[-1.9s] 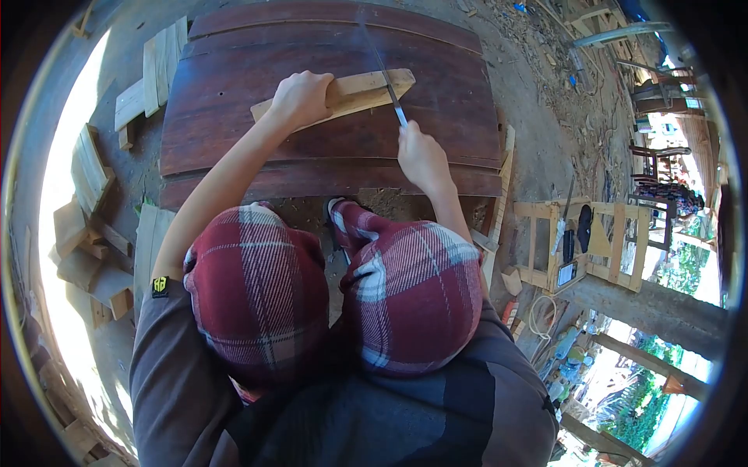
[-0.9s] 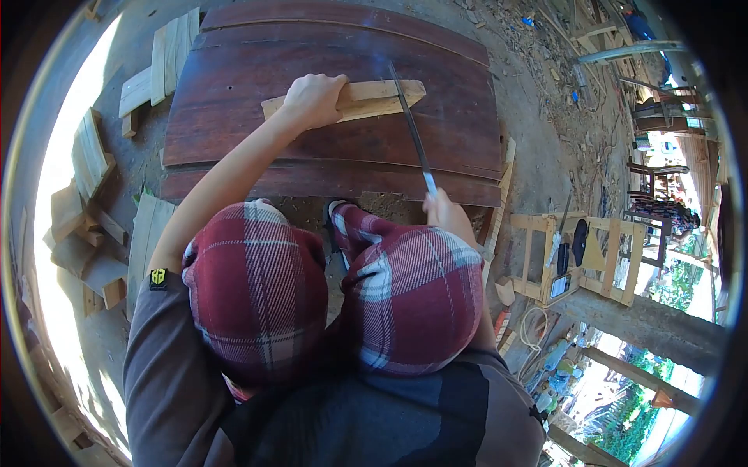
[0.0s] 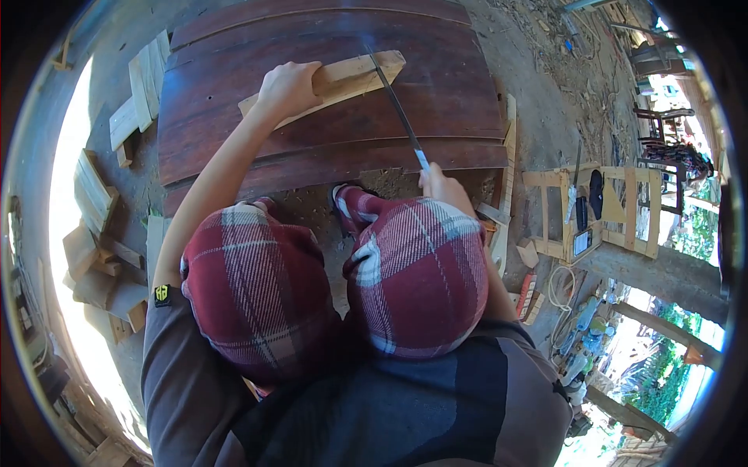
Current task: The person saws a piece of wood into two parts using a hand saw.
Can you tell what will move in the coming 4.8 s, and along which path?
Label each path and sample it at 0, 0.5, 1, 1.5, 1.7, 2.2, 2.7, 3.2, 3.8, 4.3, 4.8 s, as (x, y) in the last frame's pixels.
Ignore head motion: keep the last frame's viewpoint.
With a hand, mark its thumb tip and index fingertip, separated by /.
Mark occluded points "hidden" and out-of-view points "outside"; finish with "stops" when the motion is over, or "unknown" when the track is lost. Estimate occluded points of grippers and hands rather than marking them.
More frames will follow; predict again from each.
narrow hand saw: (403, 119) (375, 62) (398, 101) (379, 76) (399, 115) (378, 62) (399, 112) (373, 57) (385, 83) (389, 98) (375, 63)
right hand: (421, 174)/(428, 178) (387, 107)/(392, 111) (425, 159)/(431, 162) (395, 134)/(401, 136) (417, 181)/(424, 183) (397, 111)/(404, 115) (420, 178)/(427, 182) (387, 104)/(394, 111) (401, 132)/(408, 137) (398, 160)/(406, 164) (390, 109)/(399, 114)

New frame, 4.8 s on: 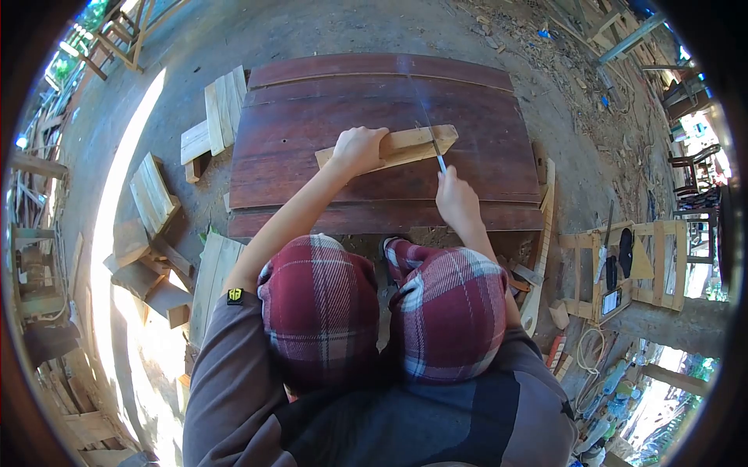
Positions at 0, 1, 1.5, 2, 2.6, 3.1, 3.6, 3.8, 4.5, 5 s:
narrow hand saw: (430, 132) (428, 123) (443, 158) (445, 171) (431, 130) (443, 178) stops
right hand: (441, 174)/(448, 179) (438, 168)/(444, 173) (455, 201)/(461, 205) (453, 227)/(461, 231) (439, 175)/(445, 182) (453, 234)/(459, 240) stops

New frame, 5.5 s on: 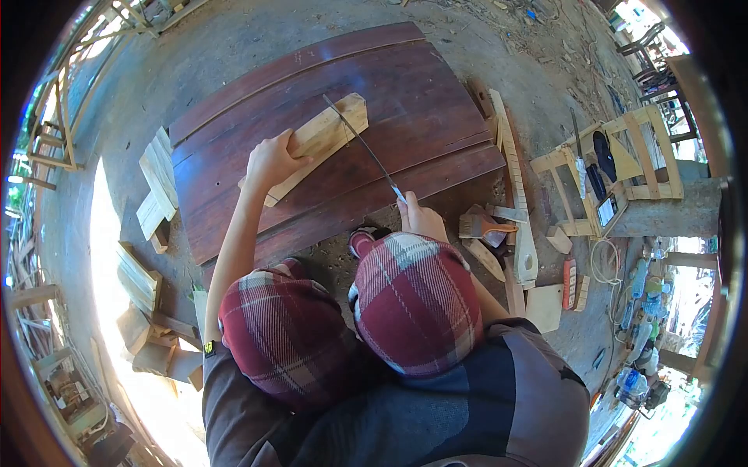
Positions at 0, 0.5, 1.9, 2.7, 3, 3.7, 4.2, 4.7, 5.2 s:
light wooden block: (309, 145) (310, 147) (307, 150) (301, 148) (300, 146) (294, 145) (294, 144) (300, 144) (308, 149)
narrow hand saw: (369, 152) (367, 147) (336, 112) (339, 121) (355, 131) (353, 125) (349, 122) (362, 136) (359, 135)
left hand: (311, 159)/(288, 149) (311, 163)/(297, 136) (304, 165)/(291, 146) (309, 159)/(288, 152) stops
right hand: (400, 205)/(408, 204) (398, 196)/(406, 196) (358, 155)/(367, 156) (373, 158)/(383, 159) (391, 171)/(401, 172) (382, 157)/(392, 159) (380, 155)/(388, 156) (388, 165)/(396, 164) (395, 182)/(399, 180)

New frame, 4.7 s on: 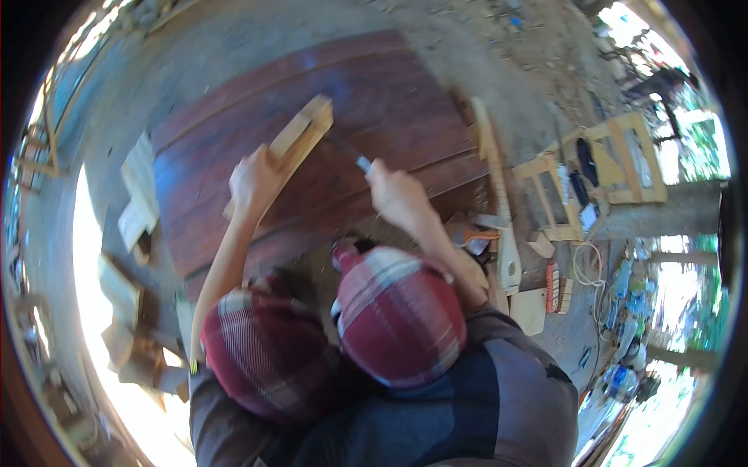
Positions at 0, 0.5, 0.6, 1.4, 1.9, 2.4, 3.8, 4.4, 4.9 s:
right hand: (372, 177)/(380, 175) (380, 194)/(383, 192) stops

